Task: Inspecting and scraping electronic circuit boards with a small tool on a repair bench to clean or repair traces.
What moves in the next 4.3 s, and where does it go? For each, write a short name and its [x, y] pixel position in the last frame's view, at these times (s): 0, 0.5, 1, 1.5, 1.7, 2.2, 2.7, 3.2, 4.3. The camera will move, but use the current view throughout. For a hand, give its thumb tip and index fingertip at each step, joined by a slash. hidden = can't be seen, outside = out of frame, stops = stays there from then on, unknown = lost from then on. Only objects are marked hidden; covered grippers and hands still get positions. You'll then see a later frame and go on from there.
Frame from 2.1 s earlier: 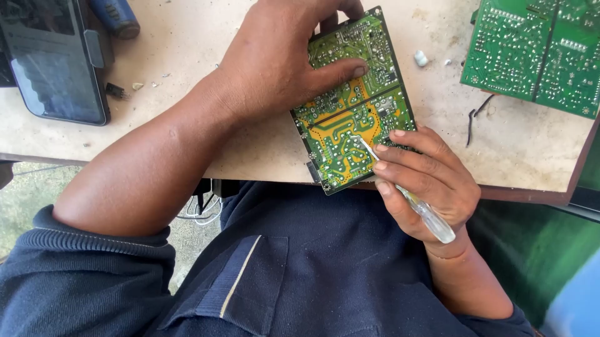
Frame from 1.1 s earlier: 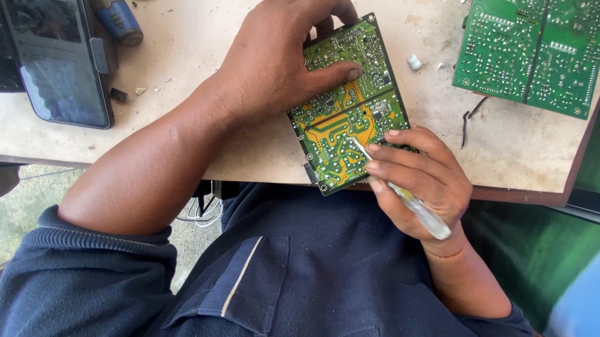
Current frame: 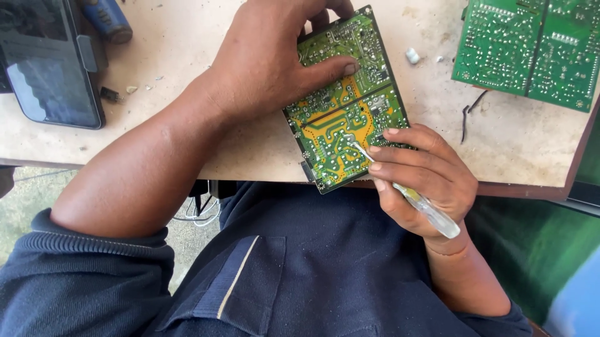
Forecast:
green and orange circuit board: [345, 102] [348, 100] [346, 102] [346, 102] [344, 102] [348, 100] [369, 83] [376, 52] outside
clear-handled tester screwdriver: [407, 193] [409, 188] [410, 191] [426, 173] [421, 171] [434, 179] [435, 173] [449, 170] hidden
left hand: [351, 65]/[344, 18] [352, 64]/[344, 17] [351, 65]/[347, 16] [350, 63]/[347, 17] [351, 63]/[347, 17] [348, 49]/[343, 11] [323, 57]/[350, 15] outside unknown
right hand: [377, 170]/[373, 171] [379, 167]/[376, 165] [382, 170]/[376, 168] [401, 151]/[402, 142] [397, 149]/[400, 139] [411, 158]/[413, 148] [412, 156]/[416, 139] [421, 157]/[422, 136] unknown

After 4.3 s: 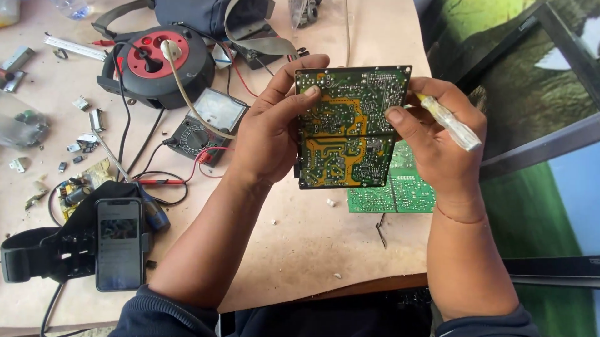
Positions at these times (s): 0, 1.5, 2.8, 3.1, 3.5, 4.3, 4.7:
green and orange circuit board: [350, 129] [292, 189] [291, 201] stops
clear-handled tester screwdriver: [436, 110] [410, 78] [388, 134] [388, 137] [391, 175] [352, 186] [352, 189]
long green circuit board: hidden [370, 86] [321, 115] [327, 120] [325, 116] [322, 116] [317, 118]
left hand: [315, 93]/[323, 62] [287, 149]/[294, 138] [283, 153]/[298, 135] [286, 159]/[304, 140] [294, 174]/[300, 148] [306, 181]/[308, 159] [311, 183]/[312, 158]
right hand: [392, 113]/[407, 85] [375, 89]/[393, 77] [350, 146]/[372, 116] [353, 147]/[374, 115] [371, 167]/[367, 144] [331, 176]/[330, 164] [328, 174]/[332, 170]

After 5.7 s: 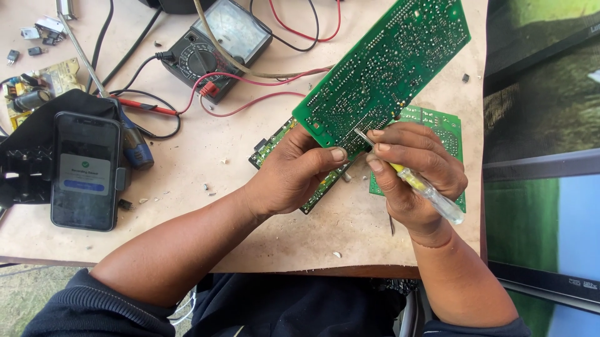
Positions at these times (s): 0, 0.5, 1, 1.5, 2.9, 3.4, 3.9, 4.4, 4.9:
clear-handled tester screwdriver: [408, 176] [410, 171] [408, 170] [415, 165] hidden hidden hidden [491, 135] [415, 168]
long green circuit board: [382, 74] [383, 75] [382, 73] [383, 75] hidden hidden [402, 117] [397, 108] [370, 79]
left hand: [343, 154]/[352, 133] [344, 156]/[354, 131] [344, 155]/[353, 128] [344, 155]/[351, 135] [139, 209]/[76, 189] [135, 218]/[85, 198] [358, 126]/[351, 73] [339, 113]/[355, 86] [322, 95]/[337, 70]

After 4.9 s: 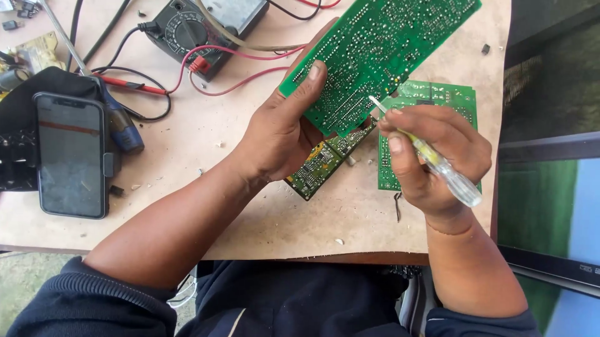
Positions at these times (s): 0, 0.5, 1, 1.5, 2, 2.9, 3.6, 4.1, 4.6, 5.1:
clear-handled tester screwdriver: [425, 151] [411, 146] [412, 144] [405, 147] [424, 146] [421, 151] [421, 159] [431, 155] [423, 158] [423, 156]
long green circuit board: [377, 49] [366, 41] [364, 40] [357, 40] [361, 40] [358, 36] [368, 44] stops
left hand: [322, 68]/[340, 39] [321, 70]/[324, 21] [322, 74]/[340, 49] [319, 71]/[332, 38] [317, 71]/[335, 42] [316, 70]/[339, 47] [327, 81]/[332, 38] [328, 82]/[340, 47] stops
right hand: [398, 130]/[393, 116] [379, 123]/[381, 115] [380, 122]/[380, 114] [375, 129]/[373, 117] [390, 127]/[388, 113] [380, 127]/[385, 119] [377, 130]/[383, 130] [388, 129]/[392, 126] [378, 133]/[382, 132] [379, 129]/[383, 128]

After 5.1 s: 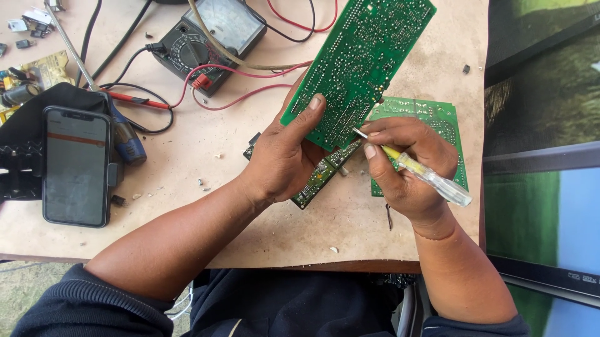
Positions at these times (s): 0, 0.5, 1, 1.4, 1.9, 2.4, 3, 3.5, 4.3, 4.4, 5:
clear-handled tester screwdriver: [410, 165] [402, 174] [398, 174] [433, 158] [485, 131] [519, 137] [507, 120] [510, 122] [443, 133] [442, 133] [453, 139]
long green circuit board: [357, 68] [353, 65] [353, 66] [357, 69] [378, 94] [403, 126] [398, 121] [397, 123] [377, 190] [373, 189] [375, 183]
left hand: [322, 98]/[331, 68] [316, 93]/[333, 75] [316, 92]/[330, 71] [319, 97]/[338, 81] [320, 118]/[354, 103] [341, 135]/[359, 79] [367, 178]/[351, 75] [367, 179]/[353, 92] [363, 157]/[367, 144] [363, 156]/[366, 143] [366, 160]/[368, 128]
right hand: [369, 141]/[372, 139] [362, 155]/[365, 151] [358, 157]/[362, 153] [404, 138]/[403, 128] [457, 109]/[466, 83] [483, 124]/[494, 98] [519, 98]/[480, 67] [495, 117]/[485, 70] [408, 131]/[392, 113] [405, 130]/[390, 113] [411, 135]/[399, 113]

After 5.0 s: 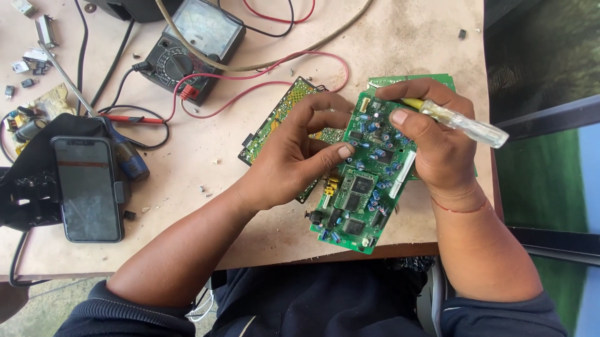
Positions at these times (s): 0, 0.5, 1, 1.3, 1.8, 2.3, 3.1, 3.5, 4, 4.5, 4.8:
clear-handled tester screwdriver: [441, 114] [410, 134] [410, 132] [412, 136] [410, 140] [452, 117] [451, 117] [440, 130] [428, 145] [393, 163] [389, 163]
long green circuit board: [365, 171] [356, 168] [353, 164] [354, 164] [357, 163] [363, 150] [363, 152] [333, 170] stops
left hand: [349, 149]/[349, 116] [338, 134]/[344, 88] [337, 132]/[342, 89] [337, 133]/[342, 92] [338, 135]/[345, 93] [336, 130]/[347, 90] [328, 129]/[335, 78] [338, 140]/[344, 107] [334, 136]/[340, 110] [328, 130]/[329, 100] [329, 130]/[329, 103]
right hand: [396, 116]/[382, 96] [372, 116]/[367, 104] [372, 119]/[365, 108] [371, 119]/[365, 110] [374, 122]/[363, 111] [398, 114]/[400, 82] [398, 115]/[399, 81] [400, 110]/[397, 76] [387, 132]/[391, 115] [358, 142]/[365, 132] [355, 145]/[362, 135]

